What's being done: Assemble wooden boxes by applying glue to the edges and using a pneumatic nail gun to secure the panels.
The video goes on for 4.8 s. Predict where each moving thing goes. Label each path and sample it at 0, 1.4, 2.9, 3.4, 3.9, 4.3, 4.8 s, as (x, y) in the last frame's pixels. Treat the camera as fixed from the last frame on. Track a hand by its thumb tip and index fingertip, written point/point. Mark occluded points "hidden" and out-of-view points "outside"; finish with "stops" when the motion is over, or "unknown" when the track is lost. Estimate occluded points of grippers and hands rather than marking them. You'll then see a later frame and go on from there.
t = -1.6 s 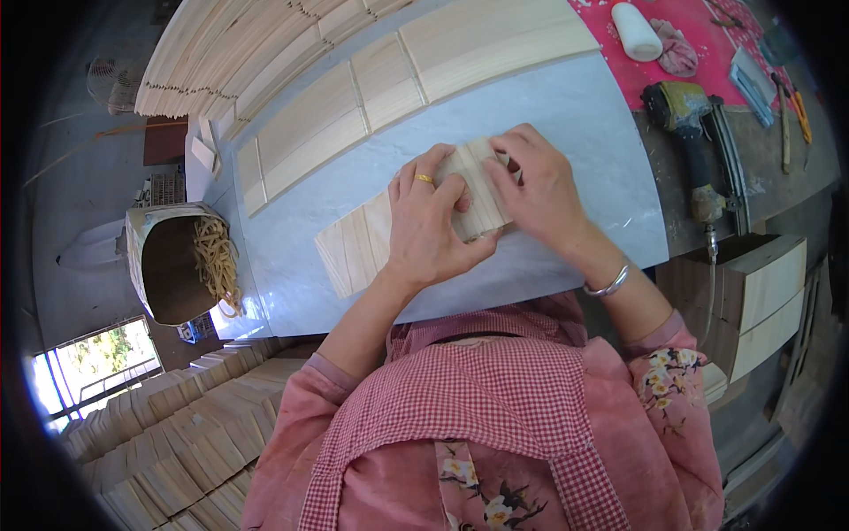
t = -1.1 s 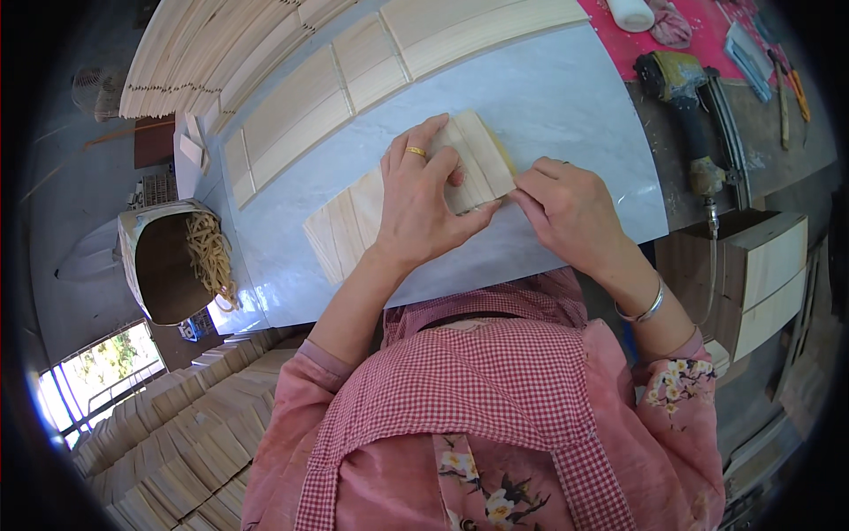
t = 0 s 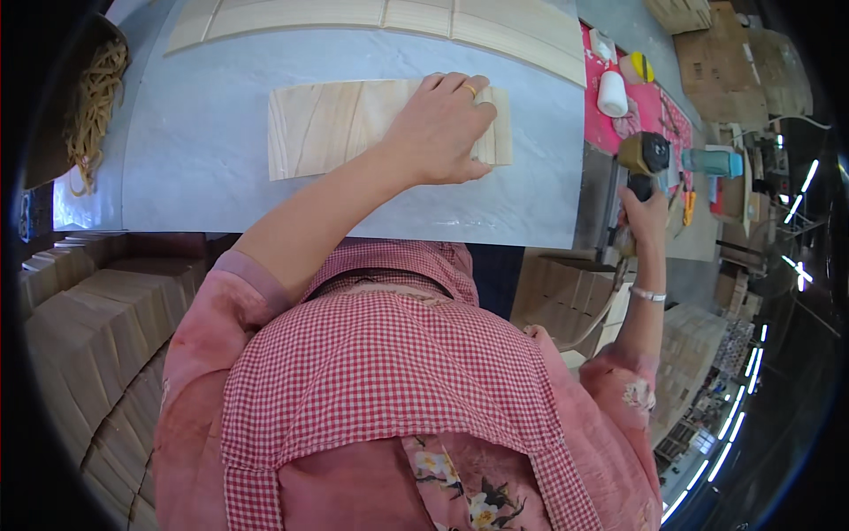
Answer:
wooden box with closed panel: (389, 129) (389, 129) (387, 130) (361, 123) (400, 104) (405, 104) (371, 109)
yellow pneumatic nail gun: (642, 173) (582, 168) (577, 100) (593, 136) (551, 163) (547, 168) (513, 179)
left hand: (478, 154)/(468, 131) (485, 159)/(483, 127) (476, 165)/(478, 115) (309, 169)/(314, 87) (362, 145)/(361, 72) (364, 145)/(366, 68) (342, 158)/(341, 77)
right hand: (619, 188)/(630, 189) (567, 187)/(573, 198) (571, 126)/(583, 143) (585, 160)/(597, 167) (546, 188)/(561, 187) (539, 193)/(551, 197) (516, 207)/(536, 199)

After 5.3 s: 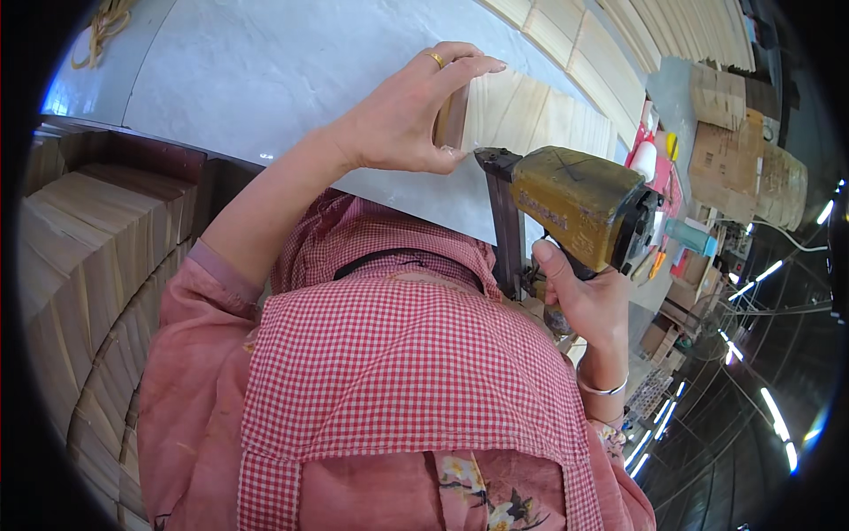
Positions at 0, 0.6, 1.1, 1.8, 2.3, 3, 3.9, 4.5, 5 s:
wooden box with closed panel: (524, 122) (517, 112) (501, 99) (501, 99) (501, 99) (501, 99) (532, 121) (530, 120) (519, 116)
yellow pneumatic nail gun: (570, 219) (583, 195) (583, 170) (604, 118) (607, 127) (601, 107) (635, 148) (636, 151) (659, 181)
left hand: (452, 143)/(501, 69) (456, 147)/(494, 50) (446, 148)/(459, 41) (367, 110)/(369, 117) (368, 114)/(375, 109) (373, 116)/(374, 119) (520, 149)/(541, 88) (518, 155)/(540, 92) (484, 150)/(516, 90)
right hand: (535, 250)/(556, 218) (544, 214)/(561, 203) (547, 186)/(565, 187) (574, 142)/(588, 129) (575, 147)/(591, 128) (580, 136)/(593, 117) (626, 163)/(630, 153) (625, 160)/(627, 157) (648, 189)/(650, 193)

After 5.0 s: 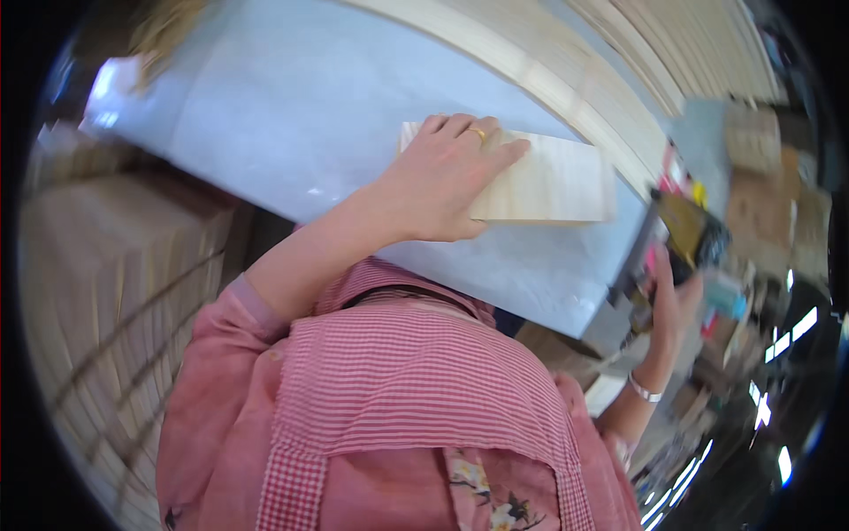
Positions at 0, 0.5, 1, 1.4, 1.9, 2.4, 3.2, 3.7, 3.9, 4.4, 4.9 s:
wooden box with closed panel: (504, 175) (274, 369) (232, 399) hidden hidden hidden hidden hidden hidden hidden hidden
yellow pneumatic nail gun: (679, 246) (663, 254) (651, 260) (642, 264) hidden hidden hidden (644, 280) stops
grooved wooden strip that folds into a frame: (547, 96) (547, 96) (547, 96) (547, 96) (528, 83) (504, 66) (462, 81) (432, 125) stops
left hand: (479, 207)/(510, 148) (268, 400)/(279, 385) (251, 412)/(252, 397) (271, 341)/(268, 337) (248, 262)/(247, 256) outside (279, 97)/(285, 74) (346, 98)/(345, 95) (346, 99)/(347, 91) (328, 199)/(326, 89) (326, 191)/(321, 87)
right hand: (663, 255)/(668, 258) (594, 199)/(602, 181) (569, 228)/(582, 205) (654, 269)/(661, 271) (602, 171)/(615, 155) (622, 191)/(629, 180) (562, 208)/(555, 190) (437, 170)/(450, 158) (439, 171)/(450, 157) (543, 169)/(583, 106) (537, 181)/(555, 100)

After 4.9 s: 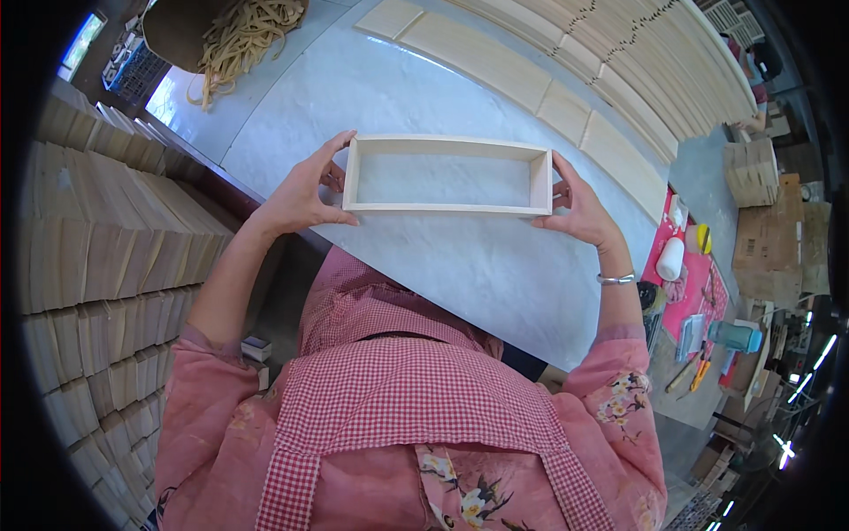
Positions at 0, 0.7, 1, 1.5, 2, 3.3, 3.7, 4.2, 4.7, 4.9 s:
grooved wooden strip that folds into a frame: (448, 175) (490, 206) (495, 210) (482, 204) (482, 204) (474, 208) (471, 206) (477, 203) (493, 191) (487, 197)
tan rubber band: hidden hidden hidden (411, 121) (471, 259) (480, 196) (458, 246) (466, 232) (497, 160) (479, 229)
left hand: (353, 226)/(355, 138) (392, 221)/(410, 141) (303, 71)/(303, 55) (372, 103)/(382, 104) (437, 282)/(461, 261) (368, 223)/(368, 181) (362, 227)/(366, 204) (370, 187)/(385, 172) (387, 137)/(391, 150) (397, 138)/(404, 152)
right hand: (536, 225)/(548, 153) (555, 272)/(586, 206) (557, 274)/(587, 209) (565, 265)/(594, 220) (482, 283)/(493, 274) (552, 279)/(580, 257) (543, 275)/(559, 287) (569, 245)/(561, 247) (604, 209)/(592, 223) (590, 212)/(581, 228)

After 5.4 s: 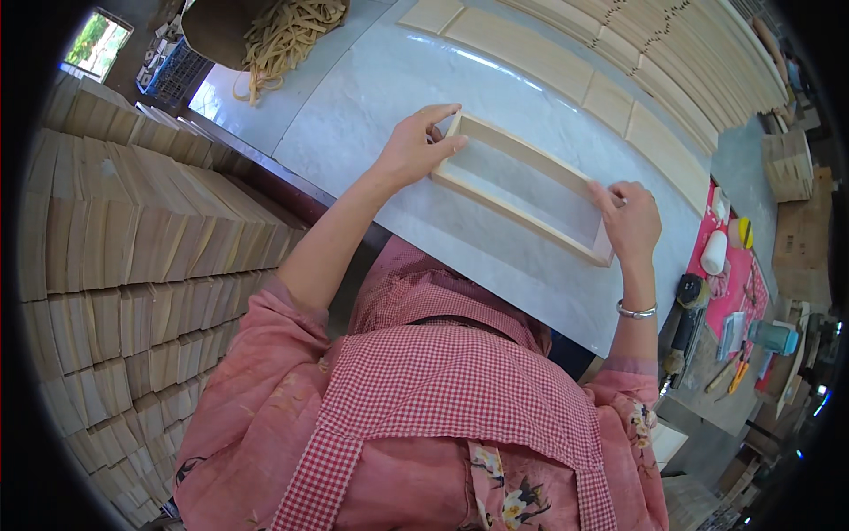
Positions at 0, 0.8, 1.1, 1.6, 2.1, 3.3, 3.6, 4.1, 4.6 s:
white glue bottle with red nozzle: (715, 251) (715, 251) (715, 251) (715, 251) (715, 251) (615, 205) (547, 202) (534, 185) (536, 141)
left hand: (459, 139)/(457, 114) (444, 108)/(445, 120) (488, 144)/(479, 125) (593, 263)/(584, 251) (576, 273)/(597, 269) (532, 259)/(546, 237) (529, 269)/(537, 243) stops
right hand: (601, 184)/(614, 206) (626, 204)/(617, 219) (624, 224)/(613, 241) (608, 239)/(602, 261) (676, 248)/(675, 250) (631, 227)/(649, 207) (565, 200)/(581, 179) (547, 174)/(561, 159) (545, 130)/(564, 128)

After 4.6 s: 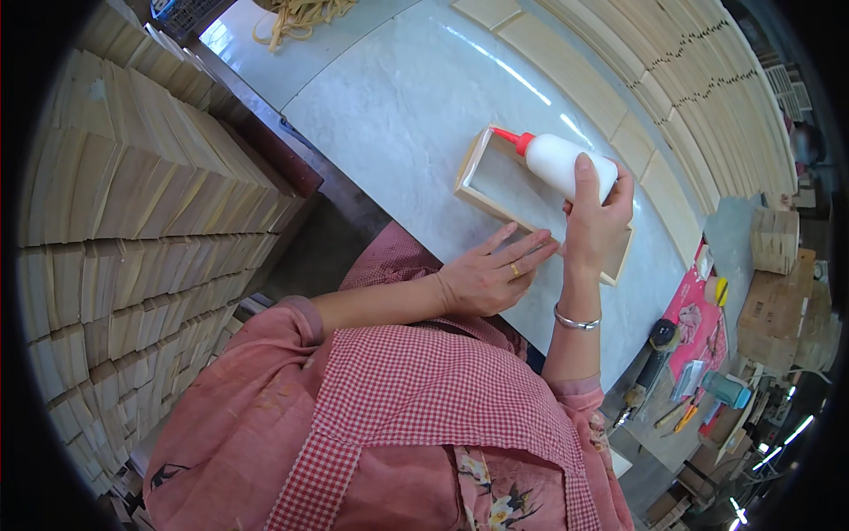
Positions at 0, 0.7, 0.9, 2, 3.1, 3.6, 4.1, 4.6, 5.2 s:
white glue bottle with red nozzle: (565, 166) (632, 227) (646, 249) (655, 312) (576, 240) (627, 301) (649, 325) (644, 255) (700, 295)
right hand: (583, 161)/(597, 163) (653, 223)/(658, 230) (666, 245)/(669, 252) (678, 312)/(678, 312) (594, 239)/(610, 235) (646, 302)/(653, 301) (668, 325)/(671, 325) (665, 259)/(667, 260) (705, 301)/(704, 312)

